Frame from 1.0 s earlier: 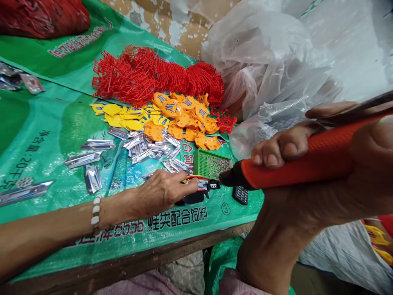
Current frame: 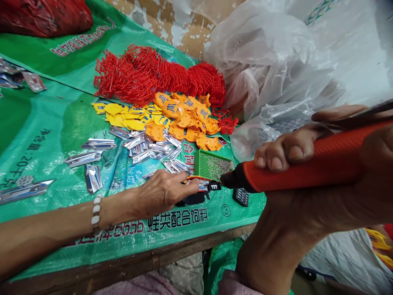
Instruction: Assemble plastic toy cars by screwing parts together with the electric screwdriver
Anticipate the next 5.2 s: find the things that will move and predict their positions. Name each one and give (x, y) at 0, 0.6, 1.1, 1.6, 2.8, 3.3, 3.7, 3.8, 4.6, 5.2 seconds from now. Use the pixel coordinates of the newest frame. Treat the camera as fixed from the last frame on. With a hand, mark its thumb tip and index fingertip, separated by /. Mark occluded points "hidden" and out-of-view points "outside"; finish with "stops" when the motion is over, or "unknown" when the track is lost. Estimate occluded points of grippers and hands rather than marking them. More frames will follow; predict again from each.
orange electric screwdriver: (313, 162) (310, 160) (309, 172) (355, 162) (321, 146) (304, 113) (297, 109) (297, 109) (315, 153) (313, 160)

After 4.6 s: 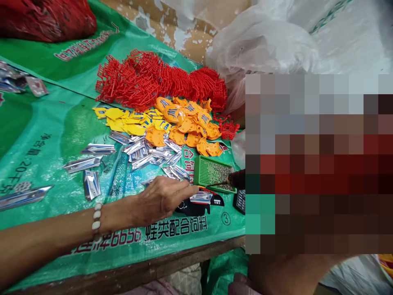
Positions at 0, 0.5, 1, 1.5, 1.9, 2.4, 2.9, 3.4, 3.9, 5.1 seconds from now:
orange electric screwdriver: (319, 168) (318, 181) (303, 190) (340, 107) (365, 50) stops
black toy car chassis: (194, 206) (192, 208) (192, 209) (193, 208) (208, 198) (238, 215) (244, 213) (233, 211) (224, 209) (201, 239)
assembled orange, red and silver car body: (200, 194) (200, 196) (200, 196) (201, 194) (193, 174) (206, 210) (207, 202) (203, 201) (201, 203) (188, 191)
left hand: (184, 193)/(199, 192) (178, 191)/(197, 192) (181, 193)/(199, 193) (175, 194)/(198, 192) (189, 189)/(194, 177) (190, 196)/(196, 170) (185, 184)/(189, 186) (183, 188)/(187, 187) (183, 187)/(184, 187) (159, 158)/(188, 168)

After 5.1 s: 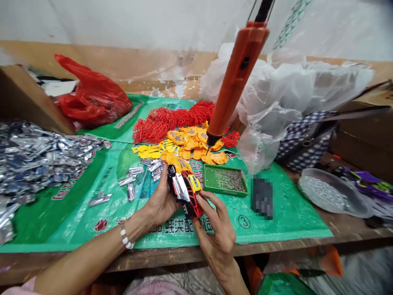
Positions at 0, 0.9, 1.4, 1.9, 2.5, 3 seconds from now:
black toy car chassis: (181, 195) (178, 191) (176, 189) (179, 198) (185, 221) (185, 221)
assembled orange, red and silver car body: (188, 185) (190, 190) (208, 194) (215, 194) (214, 191) (205, 193)
right hand: (199, 213)/(199, 196) (193, 198)/(198, 186) (219, 190)/(207, 193) (225, 189)/(213, 193) (223, 189)/(211, 190) (213, 191)/(201, 189)

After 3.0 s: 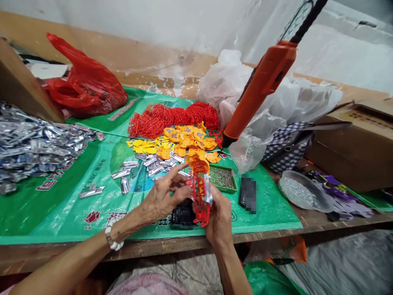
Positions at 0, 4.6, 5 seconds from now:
left hand: (192, 187)/(192, 166) (164, 131)/(161, 127) (156, 114)/(156, 113)

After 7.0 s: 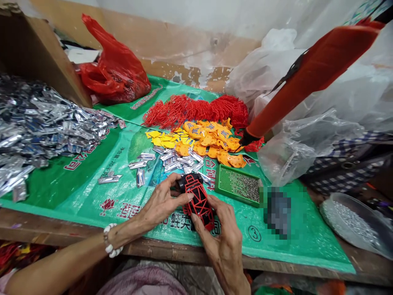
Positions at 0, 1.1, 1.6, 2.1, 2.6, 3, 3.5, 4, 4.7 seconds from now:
black toy car chassis: (194, 202) (203, 208) (205, 210) (198, 206) (193, 193) (190, 194) (195, 195) (208, 213) (201, 209)
red plastic roll cage frame: (198, 202) (206, 208) (209, 206) (200, 205) (194, 188) (192, 192) (197, 195) (210, 211) (201, 206)
left hand: (197, 195)/(190, 184) (198, 194)/(196, 182) (197, 186)/(196, 183) (201, 201)/(197, 183) (188, 183)/(187, 171) (187, 185)/(186, 170) (193, 196)/(191, 177) (200, 213)/(217, 200) (191, 209)/(202, 202)
right hand: (197, 213)/(205, 199) (204, 218)/(217, 204) (209, 216)/(220, 203) (195, 216)/(206, 204) (206, 208)/(206, 195) (204, 214)/(207, 197) (212, 210)/(215, 193) (215, 212)/(215, 193) (219, 201)/(214, 193)

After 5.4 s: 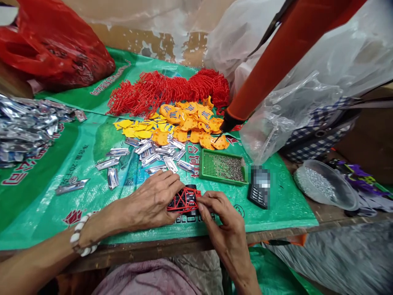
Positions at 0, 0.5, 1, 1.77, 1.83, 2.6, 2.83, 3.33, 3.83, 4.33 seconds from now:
black toy car chassis: (184, 201) (185, 201) (185, 200) (181, 200) (183, 200) (181, 204) (180, 205) (180, 207) (169, 210) (163, 208)
red plastic roll cage frame: (183, 199) (184, 200) (185, 199) (181, 199) (183, 199) (181, 202) (180, 202) (180, 204) (175, 212) (172, 212)
orange car hood with blue number: hidden hidden (199, 135) (220, 204) (216, 205) (221, 208) (218, 205) (224, 210) (163, 203) (160, 203)
left hand: (172, 205)/(181, 195) (174, 209)/(185, 191) (174, 213)/(184, 193) (174, 206)/(184, 191) (172, 206)/(182, 193) unknown
right hand: (201, 203)/(193, 197) (202, 197)/(193, 194) (200, 143)/(197, 139) (235, 203)/(230, 200) (233, 208)/(226, 204) (218, 220)/(217, 201) (208, 210)/(213, 200) (215, 216)/(224, 198) (159, 218)/(163, 182) (163, 220)/(166, 178)

